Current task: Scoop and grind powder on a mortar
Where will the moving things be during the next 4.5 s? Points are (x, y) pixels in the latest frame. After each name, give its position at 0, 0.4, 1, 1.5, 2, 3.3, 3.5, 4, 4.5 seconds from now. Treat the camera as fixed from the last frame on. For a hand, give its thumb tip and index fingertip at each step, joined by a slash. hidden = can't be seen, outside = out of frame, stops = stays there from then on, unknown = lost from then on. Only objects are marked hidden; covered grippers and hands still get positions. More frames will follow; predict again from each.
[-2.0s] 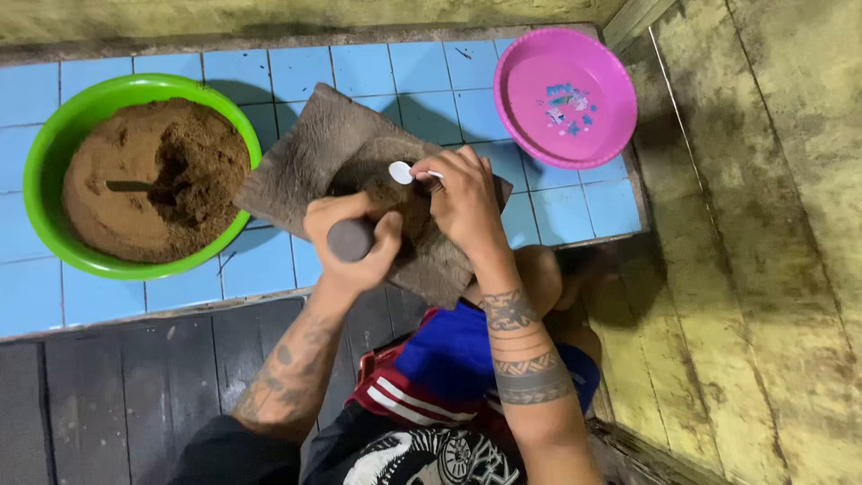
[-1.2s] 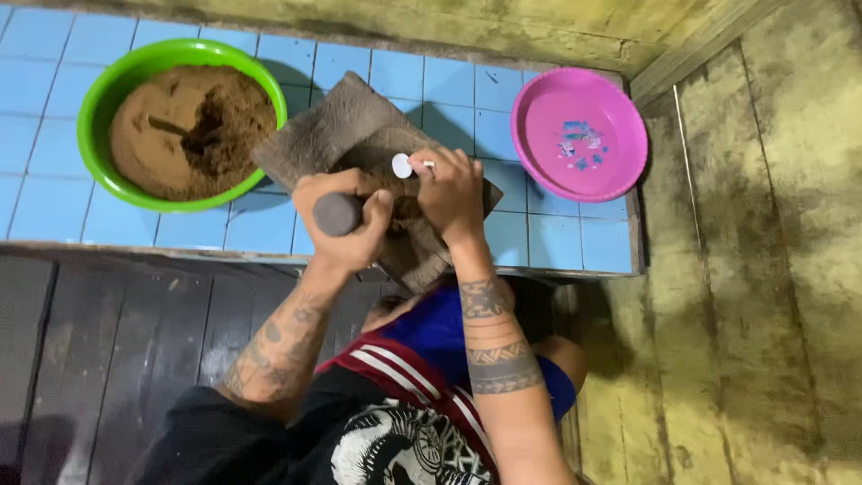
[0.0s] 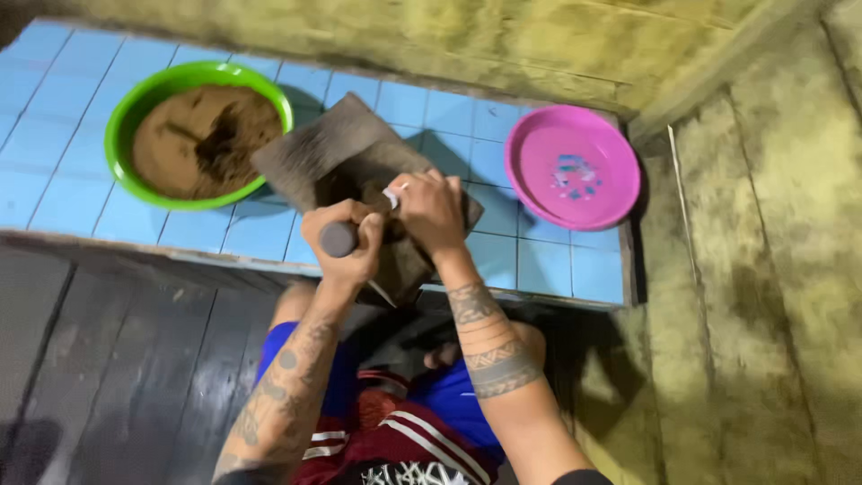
dark wooden pestle: (353, 225) (349, 214) (338, 157) (319, 181) (316, 190) (309, 201) (323, 201) (327, 197) (332, 196)
small white plastic spoon: (396, 194) (395, 190) (392, 185) (392, 183) (388, 180) (385, 183) (392, 178) (396, 172) (391, 185)
left hand: (378, 211)/(367, 236) (378, 213)/(360, 229) (361, 166)/(345, 196) (341, 183)/(329, 205) (343, 185)/(332, 210) (335, 192)/(326, 224) (344, 194)/(334, 223) (349, 195)/(337, 226) (349, 189)/(341, 223)
right hand: (391, 183)/(392, 189) (392, 187)/(393, 192) (394, 188)/(387, 190) (409, 197)/(385, 182) (395, 184)/(380, 185) (396, 190)/(378, 185) (391, 181)/(391, 178) (397, 174)/(391, 173) (384, 186)/(390, 194)

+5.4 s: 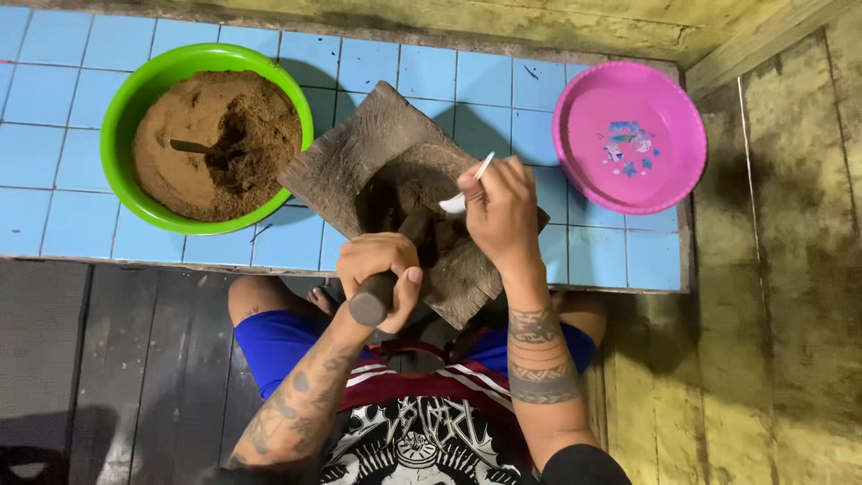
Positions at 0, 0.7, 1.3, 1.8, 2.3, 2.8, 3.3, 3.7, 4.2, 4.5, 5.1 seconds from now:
dark wooden pestle: (395, 259) (361, 242) (366, 175) (364, 166) (352, 168) (358, 179) (354, 178) (352, 196) (340, 250) (379, 246) (375, 260)
small white plastic spoon: (469, 185) (442, 215) (454, 245) (448, 213) (454, 216) (467, 222) (474, 221) (471, 209) (468, 188) (472, 185) (436, 206)
left hand: (420, 262)/(403, 290) (363, 224)/(359, 258) (374, 132)/(364, 174) (389, 129)/(387, 152) (364, 130)/(365, 161) (377, 149)/(376, 177) (374, 144)/(375, 176) (374, 162)/(374, 199) (330, 273)/(345, 273) (400, 239)/(388, 264) (401, 262)/(391, 293)
right hand: (460, 177)/(465, 184) (431, 211)/(441, 213) (445, 234)/(461, 238) (436, 208)/(452, 212) (449, 212)/(455, 216) (465, 222)/(469, 224) (477, 216)/(478, 218) (470, 208)/(470, 206) (475, 183)/(463, 184) (471, 188)/(460, 185) (446, 236)/(431, 224)

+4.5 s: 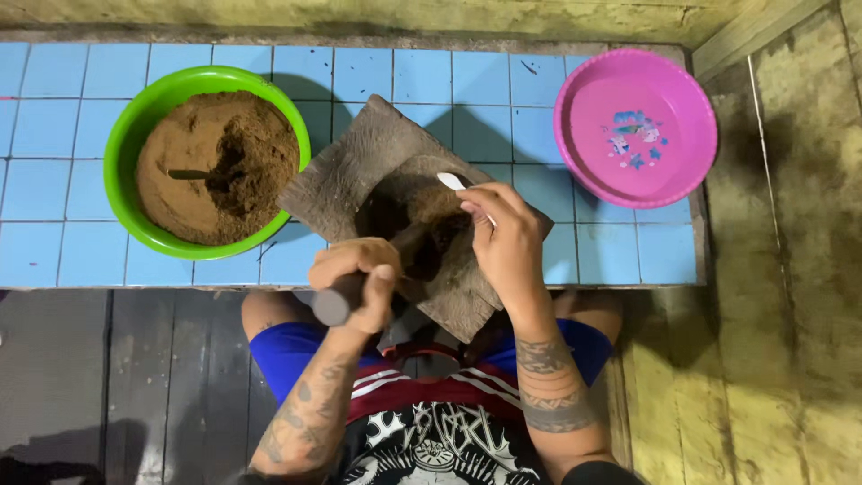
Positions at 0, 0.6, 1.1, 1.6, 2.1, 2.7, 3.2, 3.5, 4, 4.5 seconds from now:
dark wooden pestle: (374, 269) (369, 288) (353, 299) (367, 315) (353, 315) (380, 303) (375, 316) (357, 288) (362, 295) (363, 316)
small white plastic spoon: (467, 197) (433, 217) (451, 209) (452, 217) (454, 216) (441, 215) (437, 215) (431, 232) (440, 226) (444, 224)
left hand: (395, 262)/(385, 285) (395, 290)/(388, 320) (376, 295)/(372, 332) (391, 298)/(387, 330) (383, 314)/(367, 342) (415, 302)/(414, 330) (408, 320)/(392, 347) (361, 288)/(376, 308) (381, 288)/(380, 330) (386, 328)/(376, 356)
right hand: (467, 200)/(456, 197) (446, 247)/(429, 237) (444, 217)/(437, 210) (454, 222)/(446, 216) (470, 225)/(451, 225) (440, 223)/(431, 217) (457, 231)/(429, 217) (441, 237)/(423, 231) (454, 229)/(446, 238) (445, 223)/(436, 232)

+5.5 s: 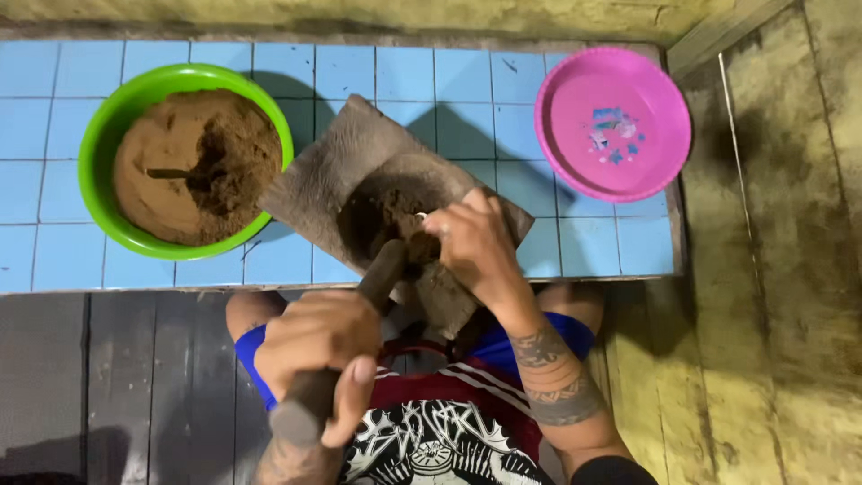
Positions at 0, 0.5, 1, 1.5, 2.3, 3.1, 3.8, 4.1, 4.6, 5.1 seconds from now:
dark wooden pestle: (345, 334) (334, 314) (348, 315) (368, 294) (335, 268) (363, 268) (331, 283) (352, 277) (358, 270) (373, 268)
small white plastic spoon: (430, 218) (431, 207) (426, 224) (434, 199) (432, 210) (425, 200) (425, 201) (431, 200) (423, 209) (425, 207)
left hand: (375, 356)/(363, 388) (362, 333)/(344, 360) (380, 325)/(369, 356) (402, 296)/(388, 330) (342, 246)/(351, 277) (386, 255)/(378, 283) (351, 279)/(345, 310) (379, 278)/(367, 307) (380, 277)/(375, 302) (399, 274)/(394, 304)
right hand: (432, 227)/(427, 235) (454, 217)/(427, 213) (437, 231)/(421, 230) (438, 202)/(427, 200) (446, 223)/(434, 222) (434, 207)/(425, 200) (444, 202)/(425, 211) (455, 207)/(427, 210) (431, 221)/(418, 215) (434, 213)/(417, 210)

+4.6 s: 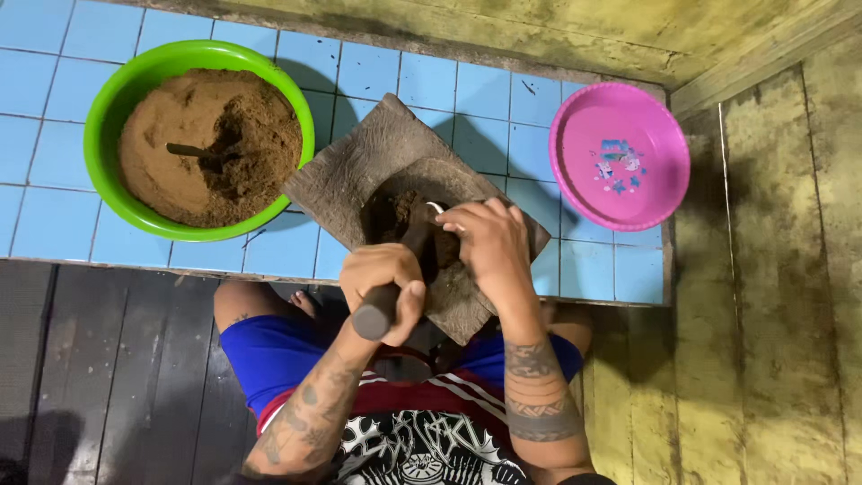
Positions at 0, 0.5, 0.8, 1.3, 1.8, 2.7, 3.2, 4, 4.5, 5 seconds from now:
dark wooden pestle: (396, 269) (406, 269) (399, 307) (390, 302) (381, 303) (381, 319) (391, 315) (393, 274) (409, 281) (391, 263)
left hand: (422, 278)/(406, 303) (433, 277)/(422, 307) (430, 324)/(414, 355) (426, 313)/(406, 345) (406, 321)/(377, 344) (414, 341)/(396, 373) (423, 340)/(403, 358) (409, 273)/(399, 306) (433, 296)/(419, 320) (394, 258)/(394, 290)
right hand: (451, 229)/(438, 221) (455, 221)/(439, 216) (465, 213)/(453, 211) (464, 211)/(452, 215) (471, 225)/(446, 210) (467, 217)/(449, 225) (481, 227)/(451, 216) (450, 222)/(446, 230) (453, 214)/(444, 224) (460, 214)/(452, 227)

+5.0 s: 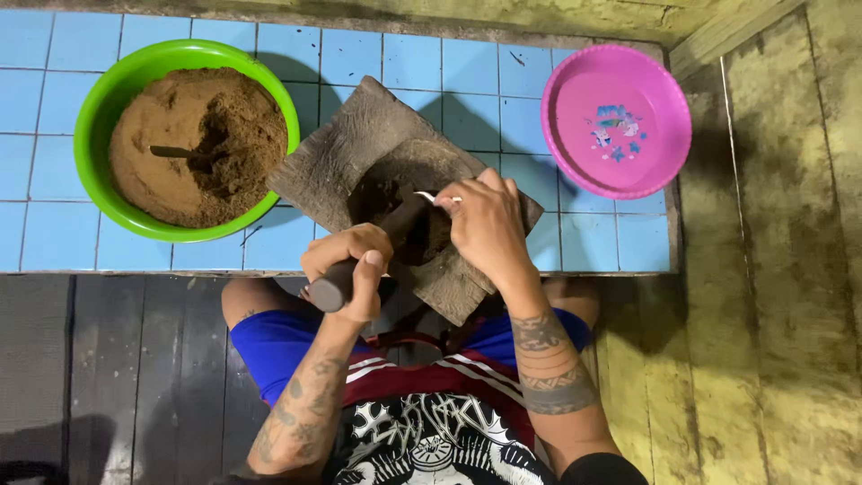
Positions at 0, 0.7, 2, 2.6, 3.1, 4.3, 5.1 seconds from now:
dark wooden pestle: (373, 248) (356, 301) (393, 256) (371, 256) (348, 206) (348, 162) (338, 182)
small white plastic spoon: (438, 199) (445, 193) (428, 192) (439, 188) (452, 223) (445, 233) (472, 211)
left hand: (375, 242)/(379, 275) (386, 307)/(374, 345) (426, 270)/(415, 293) (391, 251)/(386, 277) (362, 177)/(358, 200) (362, 122)/(346, 147) (353, 147)/(339, 172)
right hand: (448, 194)/(441, 209) (465, 198)/(443, 205) (445, 205)/(426, 201) (451, 188)/(437, 187) (448, 216)/(453, 218) (444, 229)/(447, 235) (475, 204)/(479, 212)

